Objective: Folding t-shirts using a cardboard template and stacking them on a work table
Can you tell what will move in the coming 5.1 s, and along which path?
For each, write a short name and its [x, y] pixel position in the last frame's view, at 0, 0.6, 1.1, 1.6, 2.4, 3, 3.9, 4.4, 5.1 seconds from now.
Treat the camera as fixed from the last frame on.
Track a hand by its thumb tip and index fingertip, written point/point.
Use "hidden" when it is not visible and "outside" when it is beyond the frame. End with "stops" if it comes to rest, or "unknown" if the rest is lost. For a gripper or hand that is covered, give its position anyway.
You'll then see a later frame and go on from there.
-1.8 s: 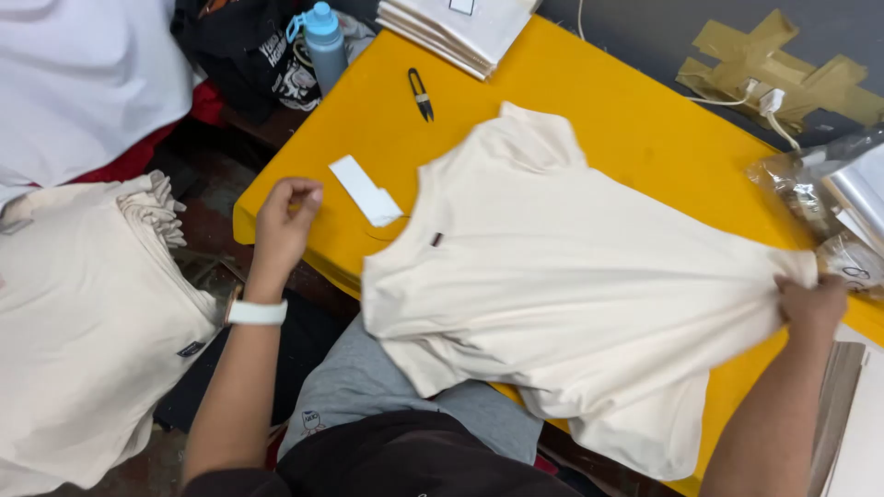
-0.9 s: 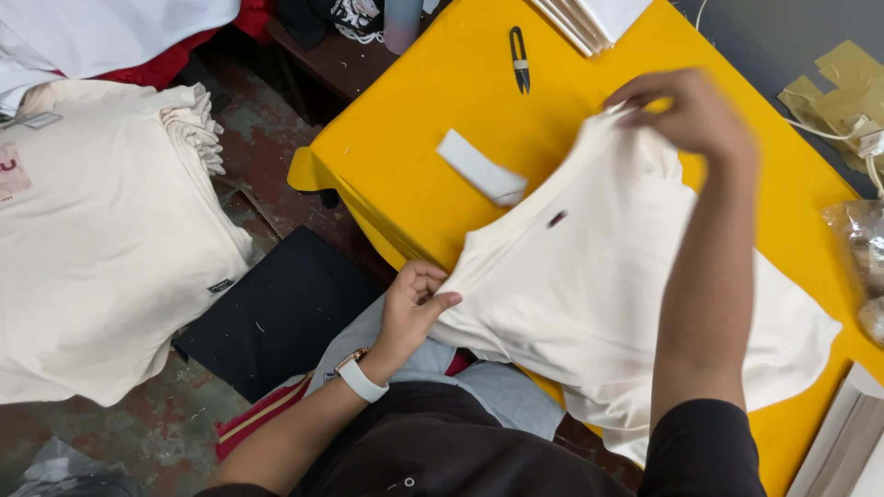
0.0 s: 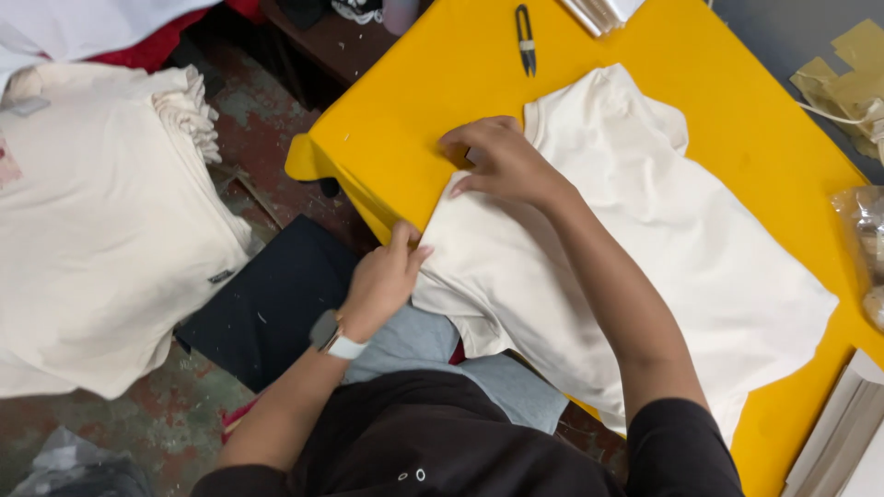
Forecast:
cream t-shirt: [642, 255] [612, 251] [616, 221] [612, 256] [725, 235] [696, 303] [623, 279] [653, 262] [689, 263]
left hand: [430, 248]/[415, 243] [554, 119]/[542, 98] [556, 66]/[539, 57] [656, 61]/[634, 48] [583, 123]/[554, 120] [471, 272]/[452, 252] [653, 105]/[628, 72] [667, 37]/[682, 17] [528, 155]/[521, 135]
right hand: [449, 194]/[440, 143] [683, 93]/[682, 85] [685, 54]/[708, 31] [827, 300]/[802, 322] [824, 387]/[804, 393] outside [802, 291]/[820, 306] [855, 275]/[869, 289] [660, 96]/[650, 75]

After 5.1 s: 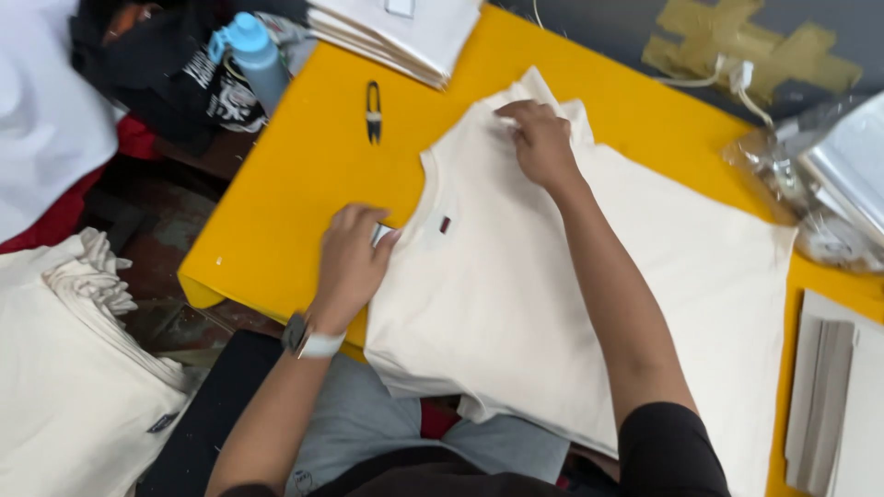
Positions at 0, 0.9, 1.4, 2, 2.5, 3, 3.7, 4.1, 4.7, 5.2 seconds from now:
cream t-shirt: [573, 297] [540, 249] [550, 269] [559, 283] [576, 279] [551, 275] [549, 285] [551, 296] [557, 328] [565, 311]
left hand: [398, 233]/[387, 215] [437, 127]/[429, 116] [471, 154]/[480, 123] [425, 125]/[400, 112] [355, 370]/[340, 375] [371, 379]/[356, 372] [349, 372]/[319, 363] [363, 380]/[348, 359] [306, 365]/[302, 361] [359, 282]/[334, 261]
right hand: [516, 130]/[498, 116] [563, 68]/[576, 60] [692, 187]/[698, 174] [764, 283]/[783, 298] [432, 268]/[414, 263] [359, 281]/[352, 269] [691, 413]/[722, 385] [708, 495]/outside outside [703, 433]/[729, 421]

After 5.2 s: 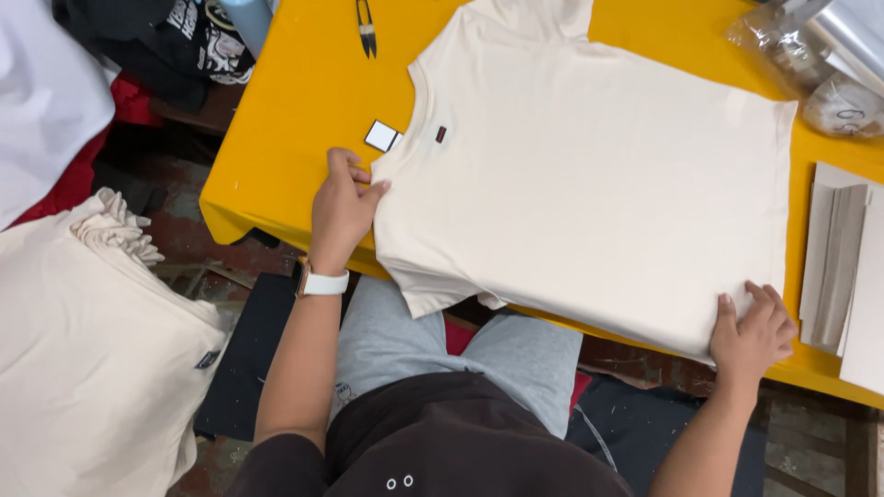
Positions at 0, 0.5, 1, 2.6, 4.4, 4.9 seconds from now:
cream t-shirt: [587, 186] [577, 177] [562, 190] [574, 148] stops
grey cardboard template sheet: [867, 297] [867, 297] [867, 297] hidden [571, 173] [571, 167]
left hand: [386, 183]/[359, 164] [435, 46]/[429, 44] [429, 34]/[419, 25] [405, 187]/[391, 142] [471, 31]/outside unknown
right hand: [725, 300]/[749, 287] [721, 286]/[743, 277] [513, 14]/outside unknown

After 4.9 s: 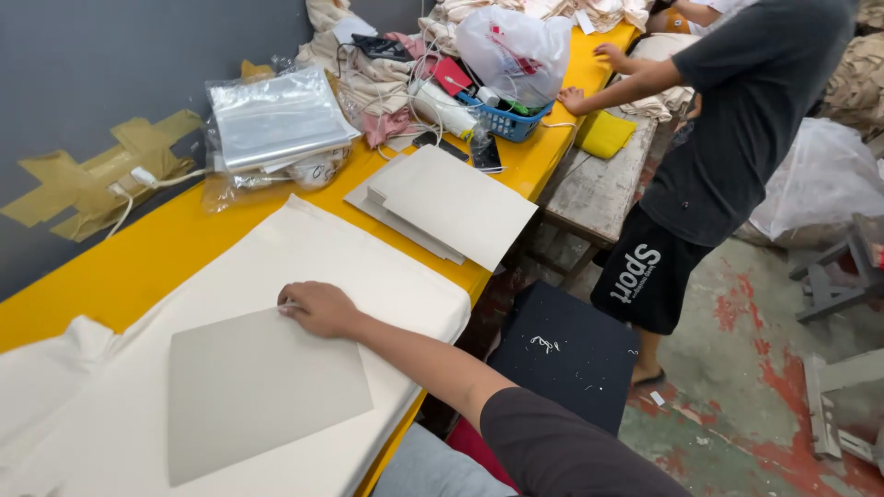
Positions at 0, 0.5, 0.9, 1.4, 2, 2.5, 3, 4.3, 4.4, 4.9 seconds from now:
cream t-shirt: [228, 359] [228, 359] [228, 359] [228, 359] [228, 359] [228, 359] [246, 395] [249, 394] [250, 395] [257, 393]
grey cardboard template sheet: [265, 391] [260, 388] [242, 368] outside outside outside outside outside stops
right hand: [280, 310]/[283, 300] [286, 312]/[278, 301] [263, 290]/[257, 283] [125, 435]/[110, 430] outside outside outside outside outside outside

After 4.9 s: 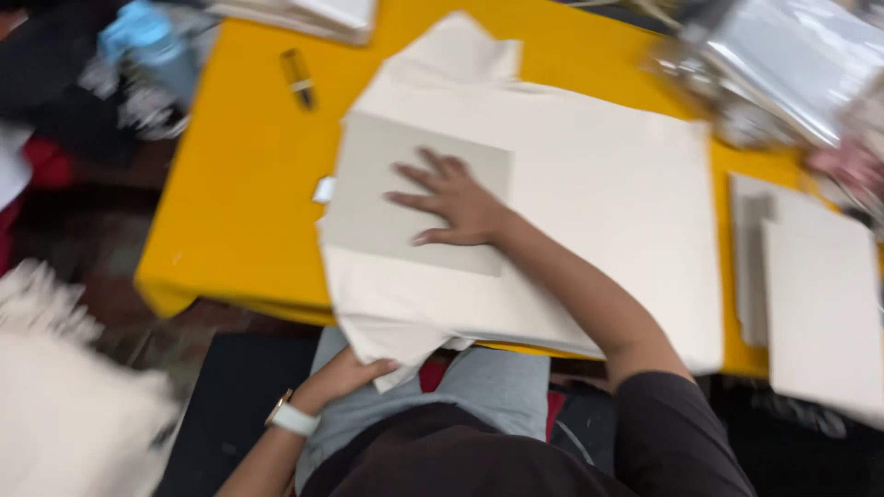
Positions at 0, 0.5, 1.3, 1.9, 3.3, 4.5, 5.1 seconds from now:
cream t-shirt: [525, 221] [537, 181] [535, 185] [527, 191] [515, 175] [534, 182] [522, 201]
grey cardboard template sheet: [418, 193] [448, 161] [427, 167] [427, 167] [427, 167] [427, 167] hidden
left hand: [402, 363]/[388, 317] [409, 143]/[403, 153] [404, 147]/[389, 158] [402, 157]/[384, 170] [402, 152]/[380, 157] [409, 147]/[411, 134] [410, 150]/[417, 152]
right hand: [415, 249]/[389, 198] [441, 209]/[423, 174] [568, 309]/[599, 295] [667, 337]/[653, 313] [696, 245]/[709, 251] [466, 47]/[438, 24] [415, 258]/[431, 252]

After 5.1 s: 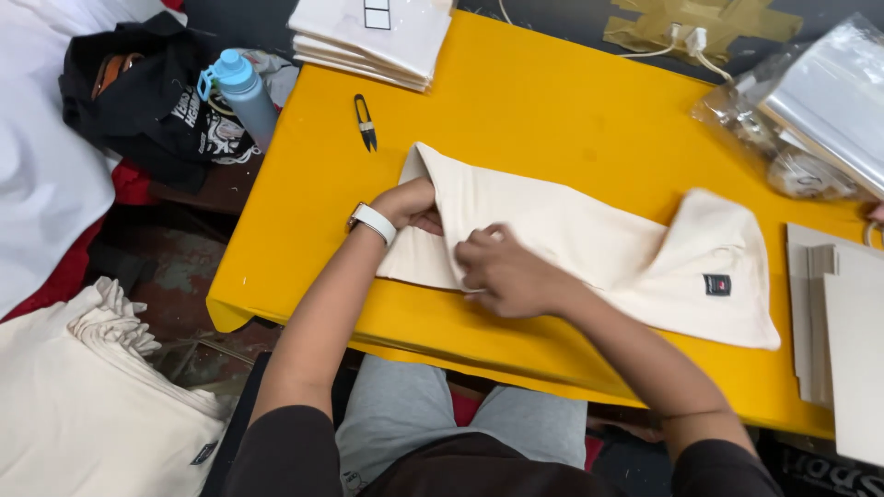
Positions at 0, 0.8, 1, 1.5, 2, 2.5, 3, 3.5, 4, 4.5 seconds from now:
cream t-shirt: [573, 248] [584, 258] [588, 253] [590, 263] [577, 260] [579, 263] [575, 263] [575, 261] [582, 265] [587, 262]
left hand: [464, 194]/[469, 194] [508, 222]/[492, 182] [510, 233]/[492, 190] [516, 235]/[495, 189] [515, 233]/[490, 190] [465, 217]/[475, 217] [465, 211]/[486, 186] [464, 218]/[477, 185] [465, 220]/[476, 185] [440, 157]/[439, 149]
right hand: [469, 301]/[484, 295] [454, 320]/[463, 310] [552, 291]/[533, 285] [837, 257]/[842, 266] [729, 266]/[741, 245] [546, 286]/[531, 278] [550, 217]/[562, 195] [560, 214]/[560, 212] [536, 217]/[519, 204] [451, 228]/[443, 197]

